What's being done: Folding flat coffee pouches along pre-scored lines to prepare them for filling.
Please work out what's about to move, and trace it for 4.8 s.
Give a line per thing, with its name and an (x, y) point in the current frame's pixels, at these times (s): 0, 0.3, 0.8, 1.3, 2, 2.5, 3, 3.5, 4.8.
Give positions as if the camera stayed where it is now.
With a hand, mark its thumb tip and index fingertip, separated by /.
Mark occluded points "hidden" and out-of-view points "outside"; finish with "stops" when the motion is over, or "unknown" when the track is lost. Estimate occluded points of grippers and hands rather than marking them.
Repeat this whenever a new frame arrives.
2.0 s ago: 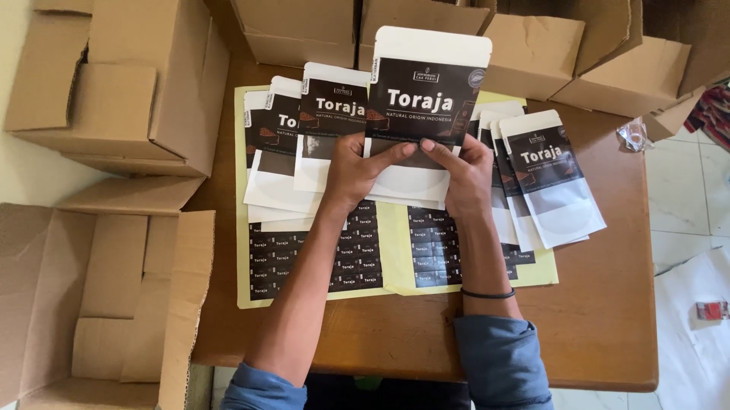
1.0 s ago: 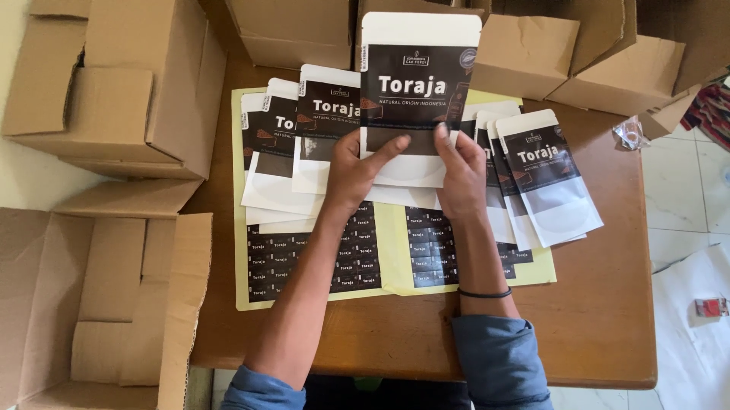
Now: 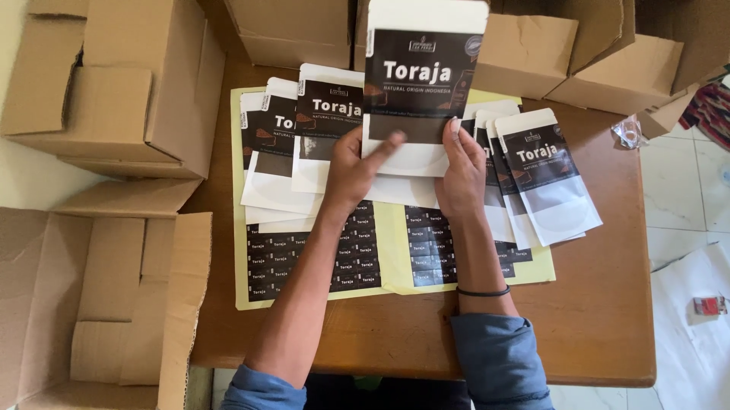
white Toraja coffee pouch with dark label: (420, 89) (419, 88) (420, 83) (414, 75) (409, 67) (406, 59) (397, 120) (408, 97) (410, 69)
left hand: (391, 128)/(391, 145) (411, 135)/(398, 142) (378, 130)/(384, 149) (396, 136)/(391, 151) (406, 142)/(392, 139) (372, 120)/(389, 127) (414, 156)/(399, 126) (357, 101)/(382, 112) (387, 125)/(393, 133)
right hand: (455, 120)/(438, 118) (412, 135)/(419, 132) (440, 131)/(426, 130) (420, 137)/(421, 133) (417, 140)/(424, 127) (446, 126)/(432, 121) (430, 138)/(419, 118) (450, 126)/(445, 125) (442, 127)/(432, 120)

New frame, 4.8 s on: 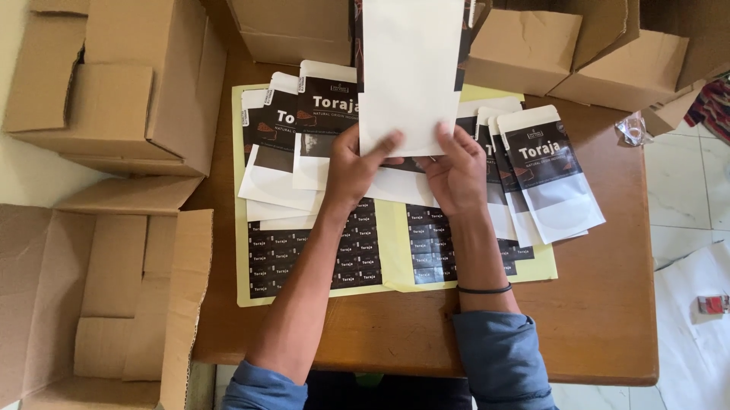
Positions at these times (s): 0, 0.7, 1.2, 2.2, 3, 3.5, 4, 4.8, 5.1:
white Toraja coffee pouch with dark label: (412, 66) (417, 75) (405, 86) (415, 95) (414, 108) (408, 114) (412, 131) (411, 156) (414, 158)
left hand: (389, 122)/(395, 130) (411, 141)/(397, 137) (415, 141)/(398, 143) (400, 134)/(389, 139) (396, 145)/(388, 153) (414, 163)/(403, 144) (413, 160)/(402, 146) (403, 143)/(386, 162) (419, 165)/(399, 155)
right hand: (443, 124)/(433, 117) (418, 138)/(430, 119) (417, 140)/(426, 127) (428, 137)/(430, 134) (427, 145)/(433, 144) (416, 155)/(425, 144) (418, 157)/(426, 141) (425, 142)/(430, 143) (414, 149)/(425, 143)

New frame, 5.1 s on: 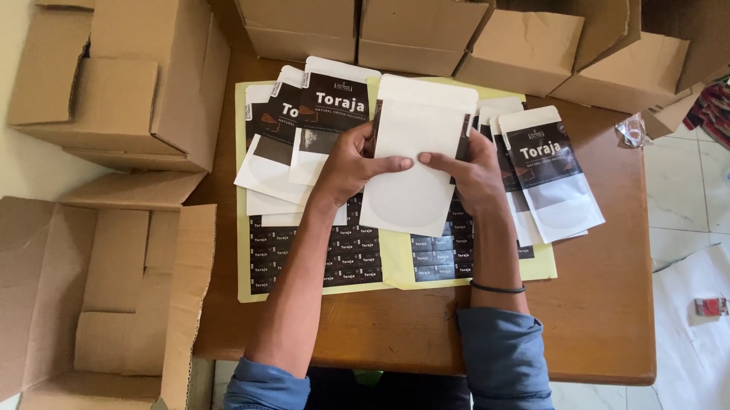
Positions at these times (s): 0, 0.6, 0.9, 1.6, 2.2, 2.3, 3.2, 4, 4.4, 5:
white Toraja coffee pouch with dark label: (416, 156) (415, 162) (415, 169) (410, 190) (408, 195) (407, 196) (406, 193) (408, 190) (410, 185) (410, 182)
left hand: (422, 163)/(401, 153) (422, 159)/(400, 152) (410, 139)/(391, 160) (418, 140)/(395, 159) (413, 143)/(401, 153) (412, 143)/(400, 153) (412, 140)/(399, 149) (406, 135)/(398, 138) (405, 131)/(396, 133) (394, 127)/(386, 132)
right hand: (417, 147)/(428, 141) (412, 145)/(428, 142) (429, 134)/(433, 149) (412, 142)/(424, 147) (406, 142)/(419, 150) (405, 142)/(418, 150) (409, 138)/(420, 143) (419, 135)/(427, 135) (427, 134)/(434, 136) (445, 129)/(449, 135)

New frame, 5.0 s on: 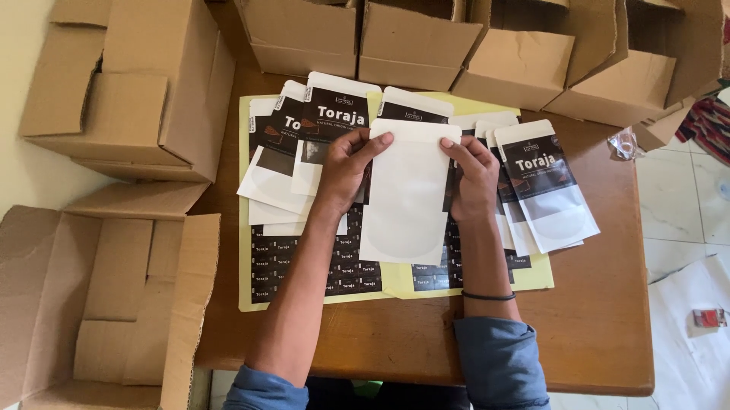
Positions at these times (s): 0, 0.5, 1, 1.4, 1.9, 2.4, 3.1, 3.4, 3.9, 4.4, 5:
left hand: (392, 140)/(385, 145) (384, 134)/(374, 147) (367, 130)/(373, 166) (371, 129)/(374, 167) (370, 130)/(375, 163) (373, 129)/(375, 167) (383, 135)/(377, 169) (390, 141)/(377, 170) (412, 145)/(396, 159) (407, 144)/(394, 148) (407, 143)/(395, 143)
right hand: (442, 142)/(445, 147) (458, 130)/(458, 153) (455, 132)/(449, 159) (455, 133)/(446, 158) (444, 137)/(439, 160) (433, 141)/(426, 163) (410, 148)/(419, 160) (407, 148)/(418, 156) (410, 150)/(421, 156) (414, 149)/(421, 151) (419, 145)/(423, 147)

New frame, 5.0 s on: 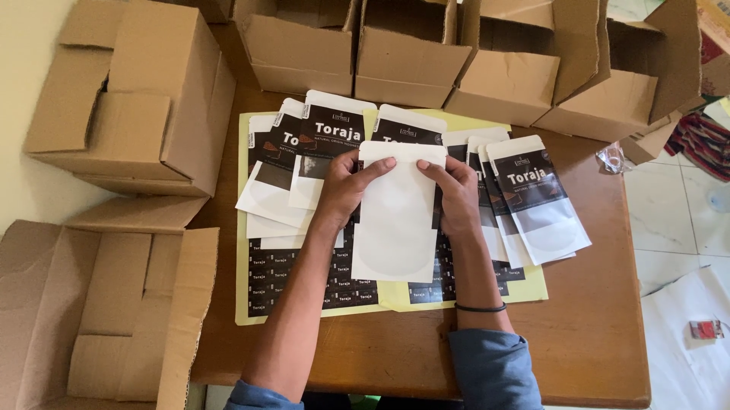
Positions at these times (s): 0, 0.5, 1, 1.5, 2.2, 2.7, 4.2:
left hand: (401, 158)/(389, 159) (403, 161)/(391, 162) (401, 156)/(390, 161) (397, 159)/(388, 162) (367, 145)/(371, 174) (364, 146)/(371, 174) (371, 148)/(371, 179)
right hand: (413, 160)/(416, 162) (413, 164)/(419, 165) (418, 159)/(420, 160) (420, 159)/(422, 162) (445, 155)/(434, 170) (437, 157)/(425, 176) (430, 157)/(423, 181)

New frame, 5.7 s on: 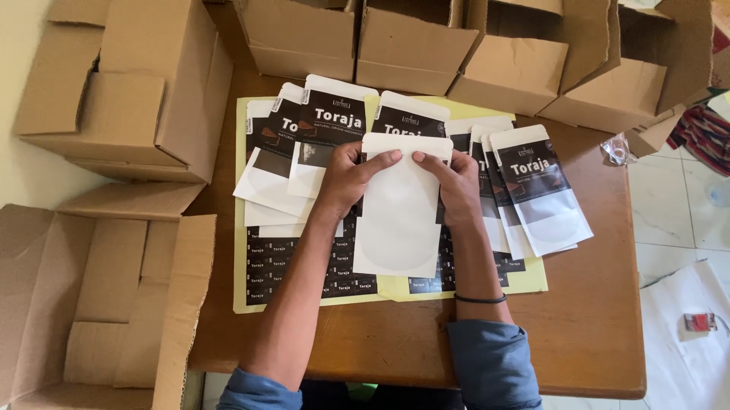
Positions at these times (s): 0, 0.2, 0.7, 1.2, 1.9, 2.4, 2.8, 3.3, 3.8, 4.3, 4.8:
left hand: (406, 150)/(395, 157) (405, 152)/(394, 159) (405, 153)/(393, 160) (403, 152)/(392, 157) (402, 152)/(390, 158) (404, 152)/(392, 157) (406, 150)/(393, 156) (402, 148)/(393, 153) (398, 144)/(391, 146) (376, 137)/(379, 152) (380, 134)/(379, 163)
right hand: (406, 151)/(416, 158) (406, 153)/(416, 160) (409, 154)/(416, 158) (402, 157)/(410, 163) (403, 153)/(412, 159) (402, 151)/(412, 157) (404, 150)/(414, 156) (413, 149)/(421, 153) (428, 149)/(431, 153) (435, 142)/(437, 150) (440, 147)/(439, 163)

